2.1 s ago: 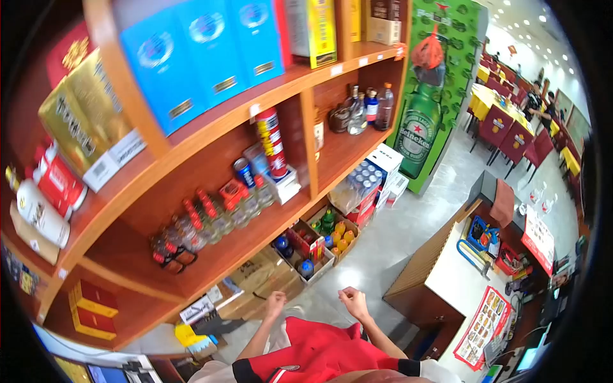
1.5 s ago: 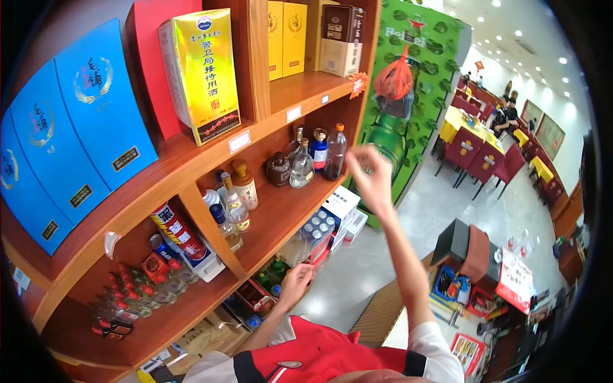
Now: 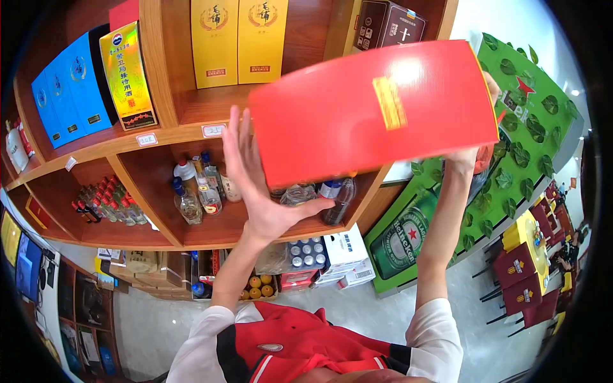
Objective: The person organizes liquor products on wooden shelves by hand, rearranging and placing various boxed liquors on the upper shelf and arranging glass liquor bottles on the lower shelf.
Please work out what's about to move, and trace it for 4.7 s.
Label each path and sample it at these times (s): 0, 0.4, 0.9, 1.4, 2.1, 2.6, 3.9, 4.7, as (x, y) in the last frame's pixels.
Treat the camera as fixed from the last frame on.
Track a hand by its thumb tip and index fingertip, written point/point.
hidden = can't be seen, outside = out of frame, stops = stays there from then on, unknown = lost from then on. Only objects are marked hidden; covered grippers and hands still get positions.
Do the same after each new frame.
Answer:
yellow and red liquor box: (374, 113) (288, 171) (145, 270) (90, 320) (54, 264) (47, 220) (48, 197) (48, 197)
left hand: (330, 199)/(229, 132) (211, 245)/(222, 209) (143, 308)/(157, 286) (99, 346)/(104, 335) (61, 286)/(65, 290) (57, 239)/(47, 234) (50, 223)/(46, 221) (154, 305)/(158, 303)
right hand: (418, 137)/(469, 72) (484, 139)/(354, 103) (132, 295)/(129, 227) (82, 326)/(68, 286) (48, 271)/(45, 243) (45, 229)/(45, 206) (51, 227)/(53, 218) (184, 323)/(184, 328)

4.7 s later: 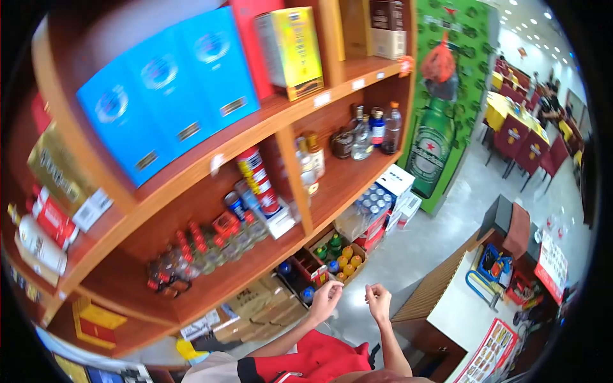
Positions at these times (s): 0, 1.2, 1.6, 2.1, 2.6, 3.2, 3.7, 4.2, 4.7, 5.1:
yellow and red liquor box: (340, 31) (334, 26) (381, 32) (393, 73) (359, 119) (250, 352) (182, 370) (130, 339) (106, 329) (98, 326)
left hand: (340, 288)/(340, 285) (377, 182)/(376, 182) (408, 107)/(385, 96) (413, 113)/(391, 103) (379, 178)/(362, 154) outside/(279, 370) outside/(210, 381) (161, 348)/(146, 361) (128, 337)/(115, 345) (116, 335)/(104, 340)
right hand: (367, 286)/(367, 293) (343, 18)/(336, 1) (413, 23)/(403, 5) (442, 43)/(402, 33) (423, 83)/(382, 56) (275, 350)/(221, 307) (184, 380)/(147, 353) (132, 353)/(112, 332) (105, 339)/(89, 325) (97, 335)/(84, 321)

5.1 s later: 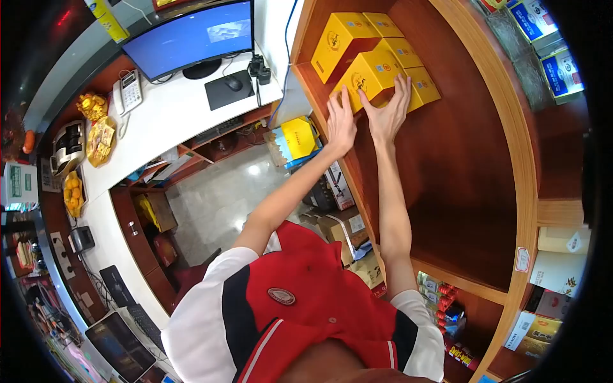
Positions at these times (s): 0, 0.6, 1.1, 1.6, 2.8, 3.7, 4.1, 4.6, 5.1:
yellow and red liquor box: (369, 79) (363, 66) (361, 73) stops
yellow and red liquor box: hidden hidden hidden hidden outside outside outside outside (346, 358)
left hand: (356, 115)/(343, 87) (349, 105)/(336, 73) (323, 230)/(322, 220) (357, 347)/(359, 345) outside/(398, 382) outside outside outside outside/(324, 371)
right hand: (363, 89)/(396, 74) (354, 78)/(393, 62) (343, 272)/(341, 274) (362, 363)/(350, 358) unknown

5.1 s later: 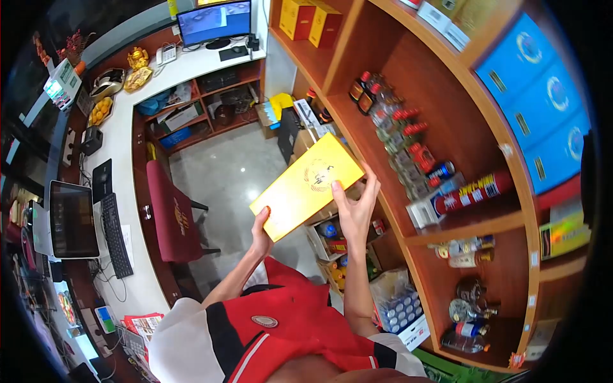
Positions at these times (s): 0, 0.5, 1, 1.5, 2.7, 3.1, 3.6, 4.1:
yellow and red liquor box: (306, 187) (280, 92) (306, 35) (308, 26) (308, 21) stops
left hand: (264, 207)/(277, 198) (252, 123)/(253, 119) (299, 67)/(287, 47) (304, 49)/(294, 33) (294, 148)/(296, 147) (329, 248)/(333, 249) unknown
right hand: (332, 184)/(363, 162) (277, 91)/(304, 68) (297, 39)/(317, 24) (303, 26)/(320, 16) (304, 188)/(300, 198) (305, 270)/(290, 266) (345, 326)/(332, 319) (384, 356)/(373, 351)

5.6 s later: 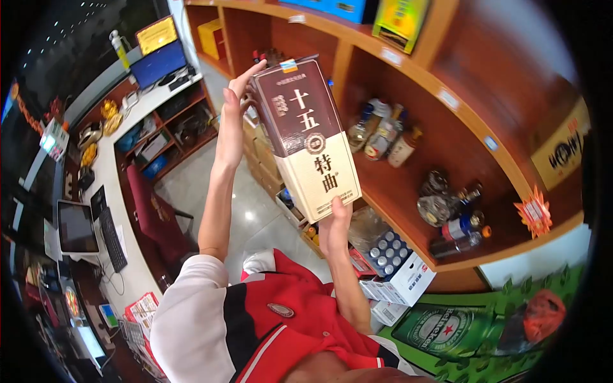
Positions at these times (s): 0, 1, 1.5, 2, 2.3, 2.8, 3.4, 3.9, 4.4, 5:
brown and cream liquor box: (306, 139) (176, 100) (196, 62) (223, 46) (230, 38) (238, 36) stops
left hand: (221, 86)/(260, 65) (163, 84)/(151, 90) (188, 53)/(187, 50) (215, 44)/(220, 35) (216, 47)/(216, 40) (214, 64)/(217, 60) (227, 123)/(230, 123) (277, 201)/(280, 206) unknown
right hand: (331, 197)/(340, 175) (188, 115)/(196, 109) (193, 78)/(207, 65) (217, 61)/(235, 53) (228, 54)/(243, 45) (229, 50)/(246, 45) (225, 157)/(219, 165) (238, 215)/(237, 210) (309, 273)/(304, 266) (381, 301)/(372, 297)

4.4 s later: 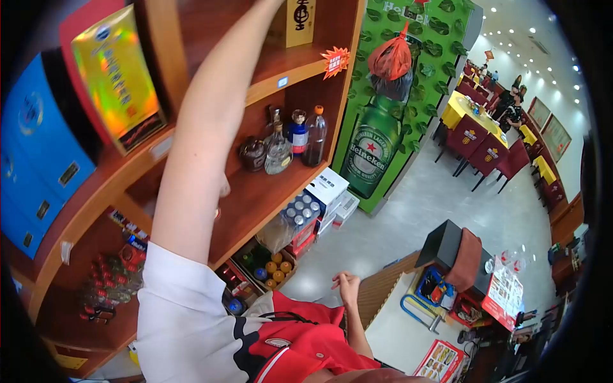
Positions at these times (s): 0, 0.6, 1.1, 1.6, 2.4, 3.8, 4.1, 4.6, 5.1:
tan liquor box with black calligraphy: (295, 23) (297, 13) (306, 17) (251, 178) outside (86, 335) (84, 317) (94, 304) (93, 299)
left hand: outside outside outside (301, 177)/(222, 92) outside unknown
right hand: (341, 275)/(333, 281) (358, 209)/(355, 217) (347, 186)/(347, 196) (392, 179)/(334, 119) outside (100, 365)/(95, 348) (93, 350)/(91, 338) (90, 339)/(89, 327) (116, 370)/(114, 366)

